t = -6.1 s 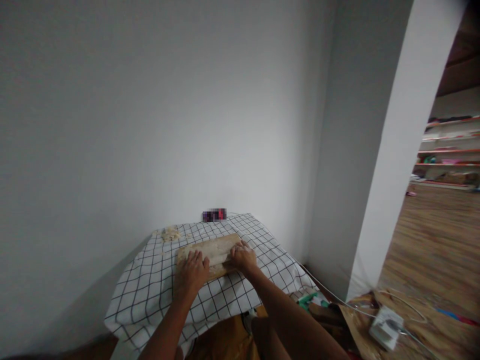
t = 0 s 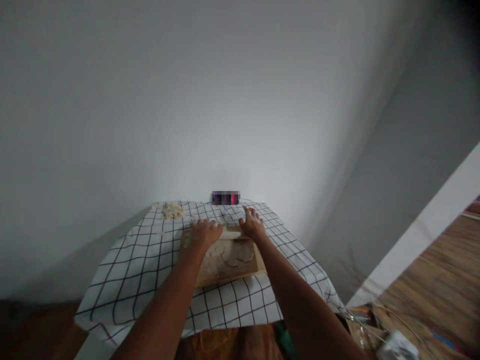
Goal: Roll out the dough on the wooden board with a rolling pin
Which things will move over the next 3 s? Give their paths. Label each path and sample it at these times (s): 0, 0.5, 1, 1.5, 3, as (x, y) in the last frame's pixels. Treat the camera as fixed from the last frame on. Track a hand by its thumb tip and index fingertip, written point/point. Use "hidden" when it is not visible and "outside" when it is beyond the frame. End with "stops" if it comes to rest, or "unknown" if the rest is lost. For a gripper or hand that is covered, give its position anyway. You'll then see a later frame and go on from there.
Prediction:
wooden rolling pin: (229, 234) (228, 238) (226, 252) (230, 272) (227, 234)
left hand: (219, 224)/(215, 226) (222, 232)/(219, 233) (230, 255)/(225, 242) (236, 274)/(226, 249) (225, 220)/(224, 216)
right hand: (242, 218)/(244, 208) (238, 232)/(237, 222) unknown

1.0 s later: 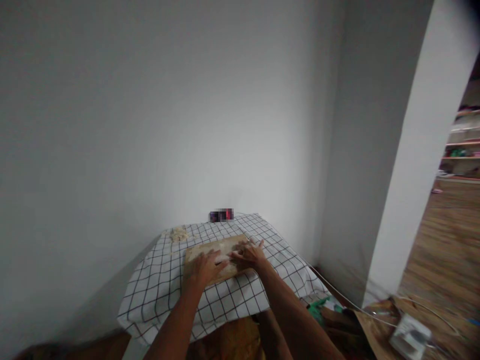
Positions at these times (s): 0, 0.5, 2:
wooden rolling pin: (224, 260) (228, 276) (225, 246)
left hand: (226, 261)/(223, 253) (231, 275)/(224, 258) (221, 234)/(221, 231)

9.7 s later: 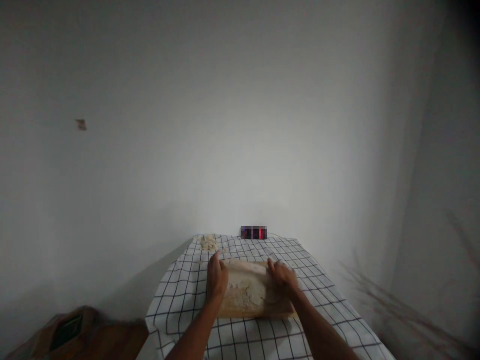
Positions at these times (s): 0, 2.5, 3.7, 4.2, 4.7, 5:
wooden rolling pin: (248, 267) (295, 255) (289, 262) (284, 282) stops
left hand: (220, 262)/(223, 250) (284, 257)/(281, 268) unknown
right hand: (273, 271)/(268, 262) (305, 258)/(301, 281) (291, 268)/(295, 267) (299, 277)/(299, 279) (301, 275)/(298, 274) (303, 280)/(301, 280)

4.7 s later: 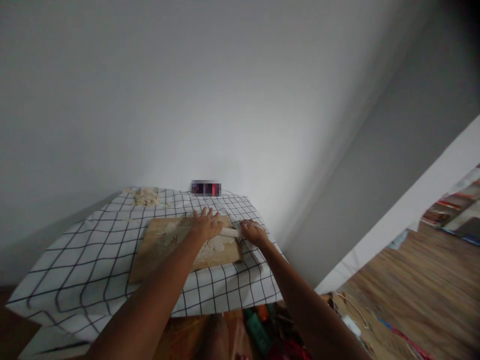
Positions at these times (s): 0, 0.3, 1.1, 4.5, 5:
left hand: (219, 221)/(218, 214) (219, 227)/(218, 218) (219, 226)/(217, 224) stops

